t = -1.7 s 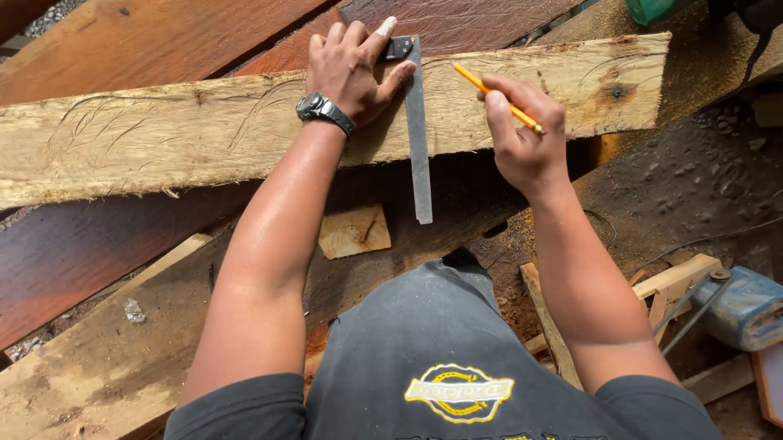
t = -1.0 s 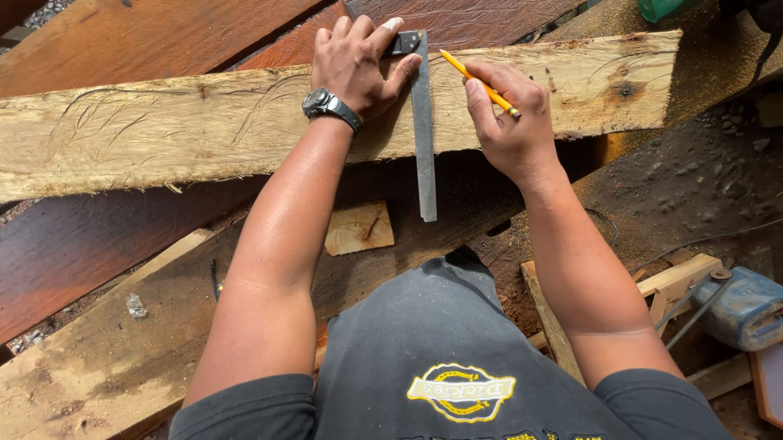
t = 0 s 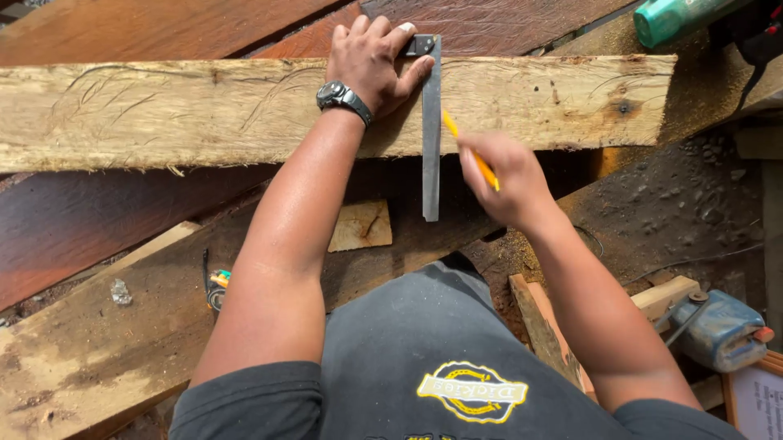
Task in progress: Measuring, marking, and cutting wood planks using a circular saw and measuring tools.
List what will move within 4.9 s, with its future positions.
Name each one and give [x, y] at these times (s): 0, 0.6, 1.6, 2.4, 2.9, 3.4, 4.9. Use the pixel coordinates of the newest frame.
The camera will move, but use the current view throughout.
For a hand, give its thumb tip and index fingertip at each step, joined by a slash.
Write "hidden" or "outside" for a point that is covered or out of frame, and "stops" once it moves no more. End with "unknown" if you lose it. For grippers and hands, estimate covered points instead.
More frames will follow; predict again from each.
metal try square: [432, 112] [259, 244] [240, 262] stops
yellow pencil: [471, 150] [508, 184] [282, 149] [446, 70] [446, 73] [456, 80] [228, 130]
orange and black tape measure: [219, 291] [219, 291] [226, 190] [124, 116] [64, 117] [88, 111] [91, 114]
left hand: [432, 61]/[410, 35] [191, 257]/[190, 253] [256, 214]/[228, 129] [139, 113]/[121, 116] [95, 117]/[74, 132] [109, 105]/[67, 97] [70, 97]/[74, 111]
right hand: [465, 157]/[460, 154] [489, 197]/[497, 204] [255, 196]/[259, 180] [431, 97]/[427, 97] [429, 97]/[427, 98] [438, 98]/[435, 92] [176, 103]/[196, 125]

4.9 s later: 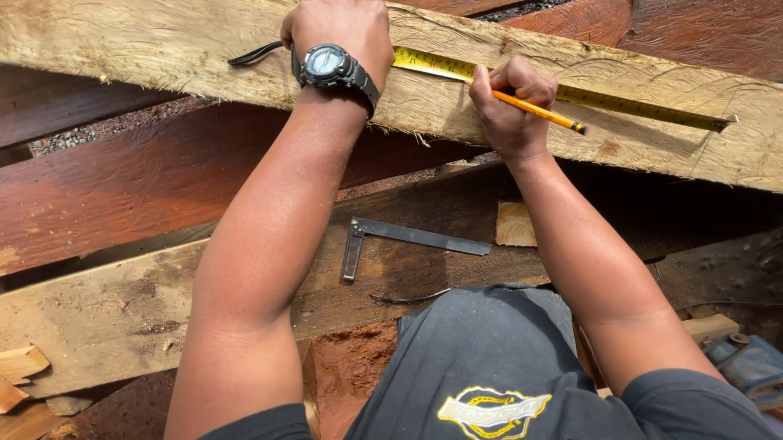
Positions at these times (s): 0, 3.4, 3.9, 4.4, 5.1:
long rough wooden plank: [563, 98] [563, 98] [563, 98] [563, 98] [591, 100]
metal try square: [406, 235] hidden hidden [458, 83] [552, 152]
yellow pencil: [536, 111] [527, 55] [509, 76] [663, 212] hidden
orange and black tape measure: [361, 55] hidden hidden [300, 266] [300, 266]
right hand: [479, 67]/[497, 97] [519, 51]/[510, 34] [500, 83]/[494, 68] [641, 190]/[624, 210] outside

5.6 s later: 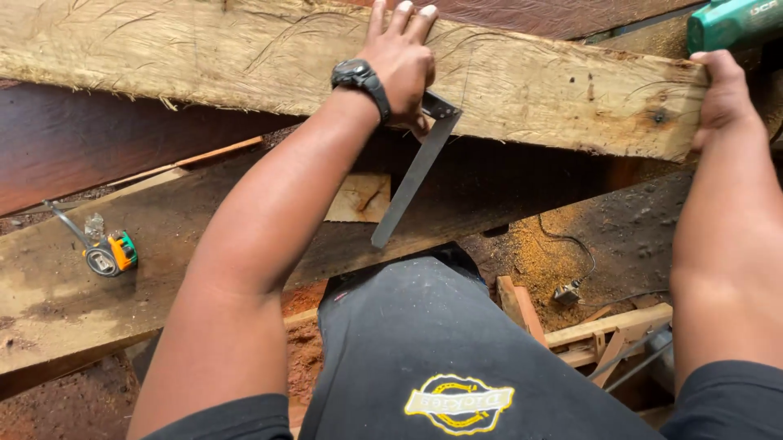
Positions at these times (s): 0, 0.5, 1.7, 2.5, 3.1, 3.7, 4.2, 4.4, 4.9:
long rough wooden plank: [343, 61] outside [354, 112] [327, 110] stops
metal try square: [423, 163] hidden [422, 80] [422, 111] [454, 117] [456, 121] [456, 122] [455, 124] [323, 138]
yellow pencil: hidden hidden hidden [680, 240] [583, 216] [508, 163] [520, 170] [494, 197] [433, 272]
left hand: [438, 138]/[425, 88] outside/[309, 1] [424, 148]/[420, 159] [388, 194]/[406, 184] [412, 188]/[445, 175] [415, 190]/[445, 176] [415, 188]/[447, 176] [417, 189]/[445, 177] [261, 196]/[294, 190]

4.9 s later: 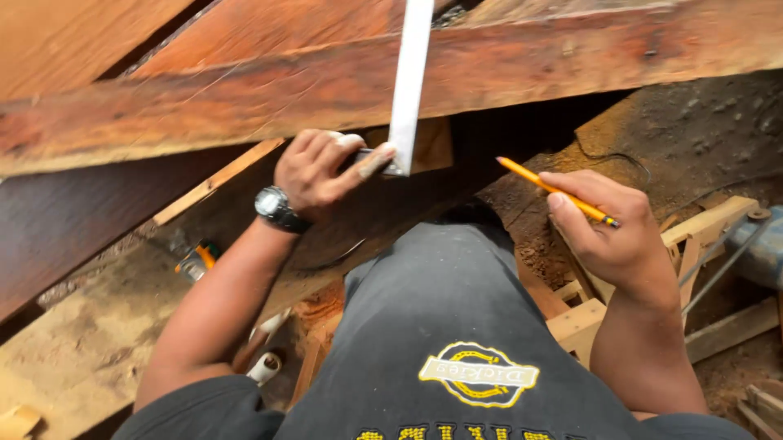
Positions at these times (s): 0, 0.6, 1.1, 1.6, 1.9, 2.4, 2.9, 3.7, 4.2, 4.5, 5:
long rough wooden plank: [343, 83] [343, 83] [343, 83] [343, 83] [343, 83] [343, 83] [343, 83] [343, 83] [343, 83] [343, 83] [403, 80]
metal try square: [409, 83] [226, 102] [271, 97] [277, 103] [277, 101] [277, 103] [277, 103] [229, 198] [241, 206] stops
yellow pencil: [557, 192] [431, 205] [305, 183] [218, 134] [213, 143] [206, 124] [209, 133] [346, 192] [413, 111] [772, 176] outside
left hand: [358, 164]/[389, 148] [149, 188]/[174, 173] [179, 173]/[211, 161] [185, 170]/[212, 158] [182, 170]/[210, 159] [183, 171]/[212, 157] [182, 169]/[212, 157] [255, 251]/[243, 242] [235, 242]/[210, 234] [254, 228]/[219, 214] [442, 89]/[452, 21]
right hand: [556, 200]/[543, 181] [429, 209]/[418, 189] [300, 184]/[290, 172] [217, 141]/[206, 118] [215, 160]/[205, 142] [210, 144]/[200, 119] [216, 154]/[204, 131] [348, 196]/[342, 188] [450, 151]/[450, 127] [774, 161]/[734, 178] outside

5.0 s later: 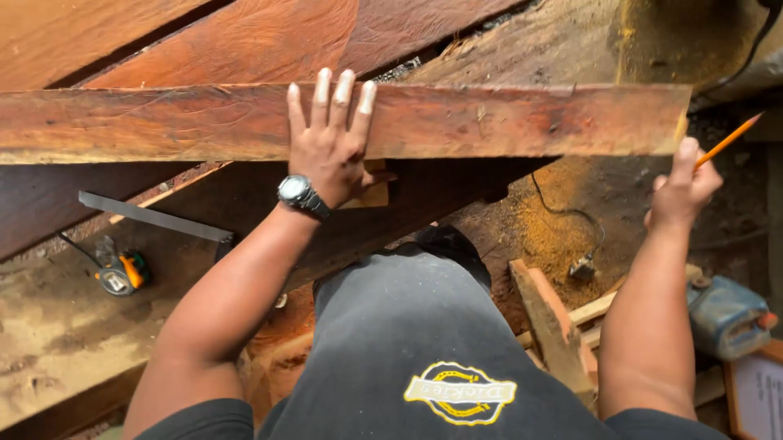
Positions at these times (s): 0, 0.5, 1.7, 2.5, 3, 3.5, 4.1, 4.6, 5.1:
long rough wooden plank: [367, 122] [368, 95] [327, 64] [327, 64] [327, 64] [332, 92] [347, 91] [399, 96] [382, 114]
yellow pencil: [724, 143] [731, 68] [464, 84] hidden hidden hidden hidden hidden hidden
small wooden block: [371, 189] [371, 189] [292, 210] [39, 321] [95, 334] stops
left hand: [364, 141]/[370, 85] [372, 125]/[373, 30] [326, 209]/[267, 186] [33, 290]/outside [524, 124]/[527, 64] [602, 123]/outside [648, 110]/outside unknown
right hand: [690, 143]/[680, 172] [711, 70]/[695, 115] [490, 120]/[485, 107] unknown

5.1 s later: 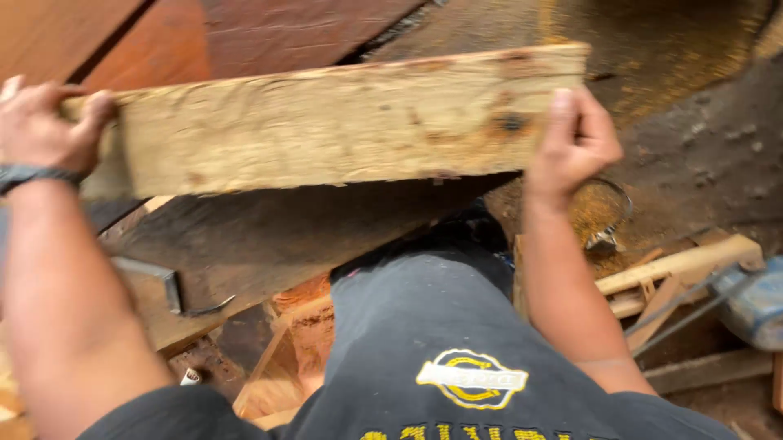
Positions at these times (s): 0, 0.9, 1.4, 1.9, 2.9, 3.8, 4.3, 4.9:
long rough wooden plank: [306, 128] [239, 141] [137, 191] stops
green circular saw: hidden hidden hidden [542, 284] [157, 317] [149, 295] [143, 292] [143, 283]
left hand: [108, 98]/[83, 98] [101, 143]/[90, 154] unknown

